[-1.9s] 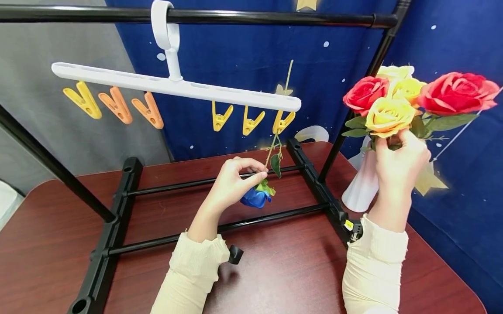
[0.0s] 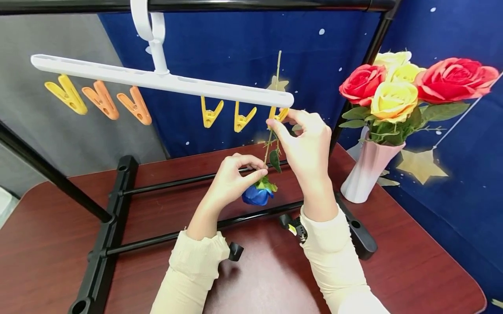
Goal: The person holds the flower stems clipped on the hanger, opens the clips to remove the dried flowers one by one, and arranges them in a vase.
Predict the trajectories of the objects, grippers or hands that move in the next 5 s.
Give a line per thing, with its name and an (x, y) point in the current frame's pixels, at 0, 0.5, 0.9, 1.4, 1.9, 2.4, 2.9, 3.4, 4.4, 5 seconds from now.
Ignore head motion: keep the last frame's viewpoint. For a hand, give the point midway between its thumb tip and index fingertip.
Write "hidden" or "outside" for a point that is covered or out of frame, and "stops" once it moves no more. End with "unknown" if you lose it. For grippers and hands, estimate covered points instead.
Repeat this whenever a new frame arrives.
blue rose: (259, 188) (261, 191) (258, 191) (251, 194) (224, 200) (206, 218) (199, 228) (202, 232) (198, 231) (204, 225)
white clip hanger: (162, 81) (159, 83) (154, 85) stops
yellow clip: (277, 116) (277, 115) (274, 113) (273, 110) (281, 104) (246, 87) stops
left hand: (263, 171) (264, 174) (262, 174) (254, 178) (228, 185) (212, 202) (209, 214) (213, 218) (213, 214) (207, 199)
right hand: (269, 117) (265, 114) (262, 111) (263, 106) (270, 101) (271, 112) (248, 157) (220, 203) (215, 209) (220, 208)

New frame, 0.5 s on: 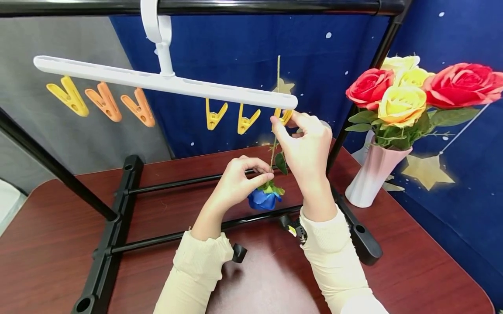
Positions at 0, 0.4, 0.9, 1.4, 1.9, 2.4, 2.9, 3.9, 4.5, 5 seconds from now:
blue rose: (266, 193) (263, 193) (255, 196) (228, 201) (210, 219) (203, 229) (206, 233) (202, 232) (208, 226) (215, 217)
yellow clip: (283, 117) (280, 115) (280, 112) (287, 106) (252, 88) stops
left hand: (269, 176) (267, 176) (259, 180) (232, 186) (216, 203) (213, 215) (217, 219) (217, 216) (211, 200) (210, 184)
right hand: (272, 116) (269, 113) (270, 108) (277, 103) (277, 114) (254, 159) (224, 204) (219, 211) (225, 209) (237, 205)

